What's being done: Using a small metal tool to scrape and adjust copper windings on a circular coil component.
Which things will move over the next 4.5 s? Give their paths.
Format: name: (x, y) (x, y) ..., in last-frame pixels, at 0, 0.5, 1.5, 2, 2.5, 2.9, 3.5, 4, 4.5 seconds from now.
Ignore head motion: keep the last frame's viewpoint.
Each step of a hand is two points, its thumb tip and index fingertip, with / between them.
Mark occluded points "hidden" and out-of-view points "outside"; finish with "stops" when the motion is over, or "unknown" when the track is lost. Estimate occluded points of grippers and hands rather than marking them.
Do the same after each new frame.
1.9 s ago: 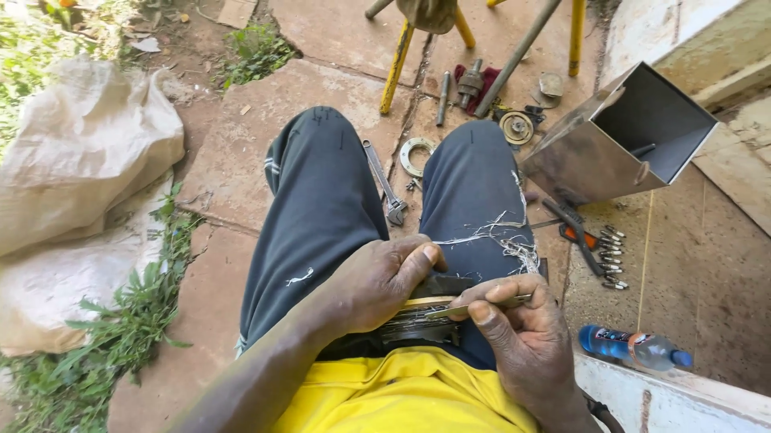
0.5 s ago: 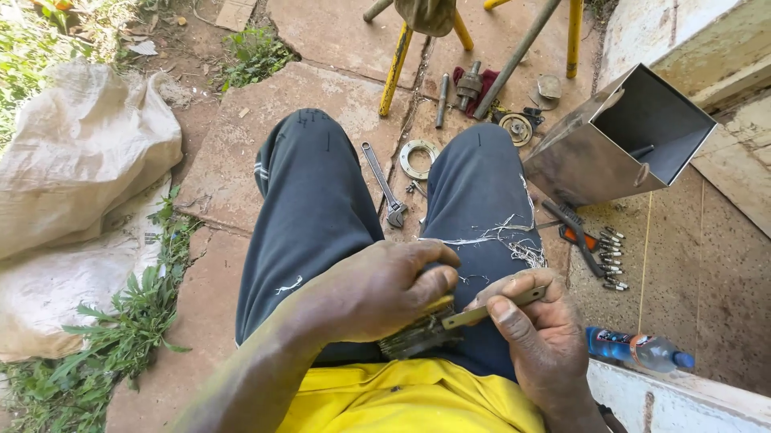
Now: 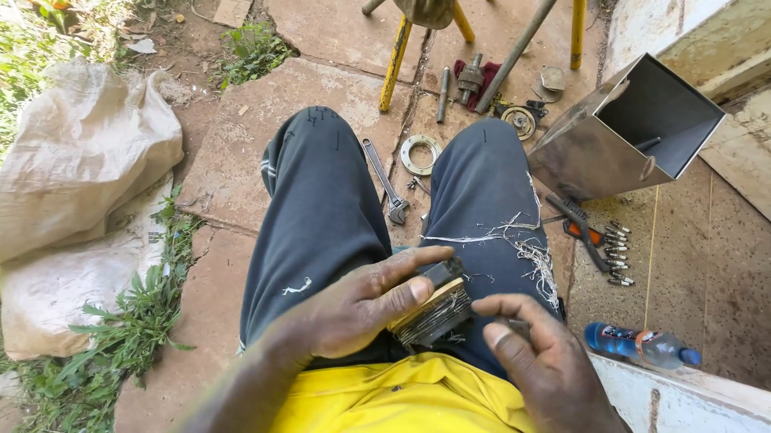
black threaded flange fitting: (431, 307) (442, 283) (433, 299) (438, 319) stops
flat metal blade with holes: (516, 327) (496, 326) (567, 296) (521, 313) (501, 313) (500, 303) (502, 307) (486, 314) (503, 305)
left hand: (422, 286)/(451, 256) (458, 329)/(457, 249) (407, 273)/(442, 265) (433, 277)/(453, 292) (438, 285)/(451, 298) (441, 281)/(450, 294) (441, 279)/(451, 295) (443, 281)/(449, 301) (438, 276)/(453, 297)
right hand: (499, 336)/(476, 310) (467, 330)/(466, 308) (564, 296)/(541, 276) (531, 320)/(512, 296) (494, 325)/(489, 312) (495, 316)/(486, 303) (498, 319)/(490, 306) (474, 328)/(467, 319) (502, 309)/(491, 291)

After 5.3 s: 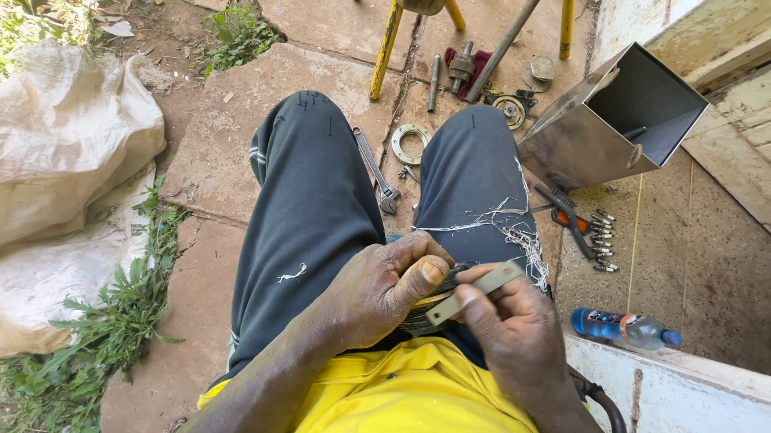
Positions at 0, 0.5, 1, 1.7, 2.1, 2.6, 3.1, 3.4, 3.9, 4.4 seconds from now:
black threaded flange fitting: (426, 308) (432, 294) (416, 302) (420, 305) (416, 305) stops
flat metal blade with holes: (475, 292) (518, 273) (493, 287) (488, 292) (476, 293) (457, 301) (462, 300) (489, 284) (476, 288) (469, 293)
left hand: (437, 262)/(442, 282) (418, 269)/(427, 242) (459, 255)/(411, 281) (433, 265)/(431, 279) (434, 259)/(423, 279) stops
right hand: (465, 300)/(460, 283) (521, 273)/(513, 255) (486, 303)/(490, 274) (478, 306)/(472, 290) (461, 308)/(456, 293) (436, 314)/(433, 298) (443, 314)/(440, 298) (478, 295)/(473, 279) (461, 301)/(457, 285) (450, 305)/(447, 293)

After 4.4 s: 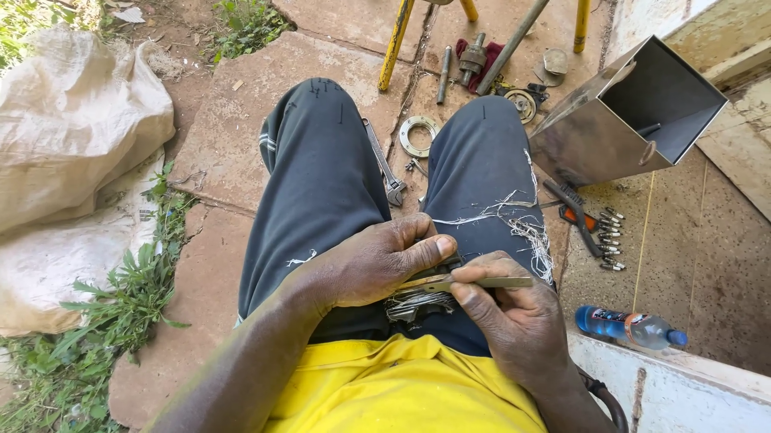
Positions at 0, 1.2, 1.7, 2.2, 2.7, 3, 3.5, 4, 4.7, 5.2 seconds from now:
black threaded flange fitting: (422, 295) (427, 291) (420, 293) (415, 299) (417, 298) (422, 294) (433, 285) (448, 281) (453, 278) (456, 276)
flat metal blade with holes: (478, 284) (497, 287) (478, 290) (459, 297) (476, 292) (480, 287) (506, 275) stops
left hand: (447, 246)/(432, 268) (443, 242)/(439, 263) (446, 243)/(440, 268) (453, 246)/(440, 268) (453, 246)/(441, 267) (459, 243)/(439, 268) (429, 252)/(455, 252) (445, 230)/(452, 235) (449, 237)/(462, 231) (454, 240)/(462, 229)
right hand: (459, 295)/(456, 283) (479, 300)/(484, 283) (459, 302)/(457, 286) (438, 308)/(439, 294) (456, 302)/(453, 287) (463, 296)/(455, 285) (497, 281)/(485, 271) (490, 283)/(480, 271) stops

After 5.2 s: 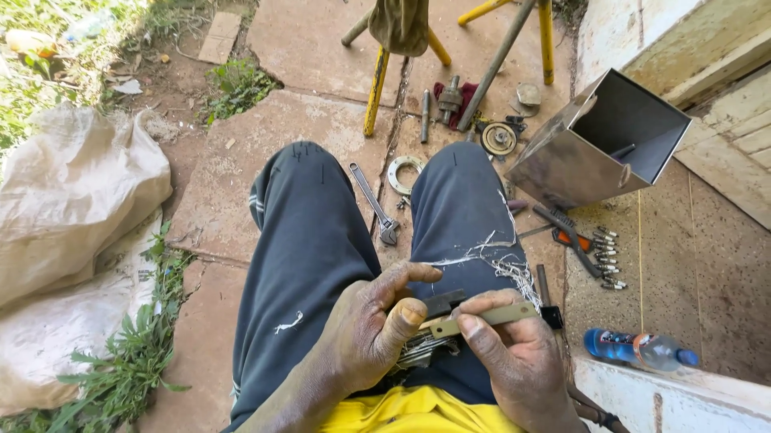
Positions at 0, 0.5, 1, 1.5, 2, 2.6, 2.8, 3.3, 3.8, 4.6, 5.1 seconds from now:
black threaded flange fitting: (429, 332) (427, 338) (426, 338) (420, 334) (422, 330) (420, 328) (420, 332) (416, 337) (416, 345) stops
flat metal blade with holes: (484, 319) (493, 317) (510, 321) (500, 330) (490, 327) (495, 320) (487, 332) (486, 324) (465, 347) (471, 341) (459, 341)
left hand: (419, 300)/(435, 280) (414, 309)/(437, 281) (397, 298)/(437, 284) (412, 296)/(422, 281) (409, 286)/(423, 286) (404, 282)/(420, 280) (407, 281)/(424, 285) (393, 287)/(431, 293) (413, 301)/(435, 301) (416, 302)/(434, 300) (408, 297)/(433, 296)
right hand: (471, 326)/(464, 316) (483, 322)/(474, 312) (499, 327)/(498, 310) (482, 340)/(490, 325) (472, 336)/(475, 318) (481, 328)/(481, 312) (468, 343)/(470, 326) (477, 333)/(475, 315) (442, 356)/(442, 343) (453, 351)/(451, 334) (435, 351)/(434, 337)

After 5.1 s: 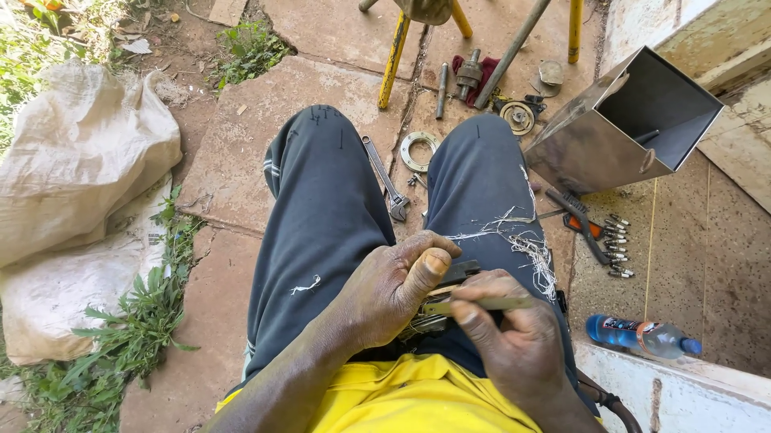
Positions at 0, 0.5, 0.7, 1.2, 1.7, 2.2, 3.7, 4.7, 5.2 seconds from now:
black threaded flange fitting: (434, 306) (432, 303) (439, 296) (448, 295) (459, 293) (453, 292) (453, 291) (436, 295) (441, 300)
flat metal blade with holes: (479, 304) (481, 296) (523, 269) (516, 261) (516, 259) (514, 258) (500, 238) stops
left hand: (436, 254)/(455, 261) (428, 249)/(447, 254) (415, 258)/(436, 240) (414, 318)/(447, 299) (440, 294)/(437, 296) (430, 296)/(426, 289) (437, 301)/(445, 283) (350, 251)/(335, 279) (367, 256)/(367, 230)
right hand: (455, 313)/(454, 300) (463, 304)/(459, 294) (517, 269)/(507, 257) (512, 263)/(499, 249) (513, 262)/(502, 248) (513, 260)/(500, 244) (481, 240)/(462, 232) (485, 237)/(463, 228) (487, 242)/(467, 235)

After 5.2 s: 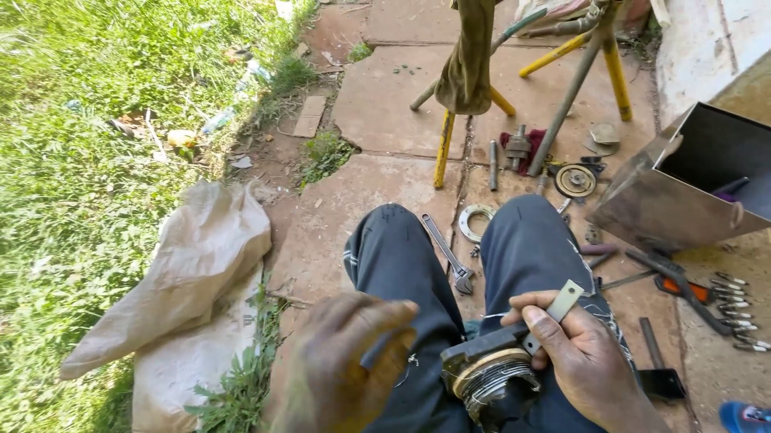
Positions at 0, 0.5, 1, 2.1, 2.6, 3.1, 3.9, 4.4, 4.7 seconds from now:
black threaded flange fitting: (494, 378) (482, 368) (491, 369) (503, 360) (501, 368) (486, 367) (422, 311) (437, 334) (443, 337)
flat metal blade with holes: (552, 316) (552, 313) (549, 314) (547, 308) (517, 329) (561, 319) (592, 353) (537, 342) (534, 360)
left hand: (411, 338)/(410, 313) (439, 353)/(452, 332) (458, 382)/(467, 360) (491, 341)/(494, 330) (495, 331)/(494, 326) (496, 333)/(495, 327) (364, 275)/(398, 295) (388, 293)/(405, 287) (399, 296)/(410, 288)
right hand: (536, 316)/(515, 308) (545, 303)/(516, 302) (537, 308)/(513, 306) (536, 303)/(514, 299) (493, 338)/(483, 326) (547, 318)/(535, 341) (563, 350)/(554, 327) (504, 357)/(499, 306) (506, 362)/(510, 371)

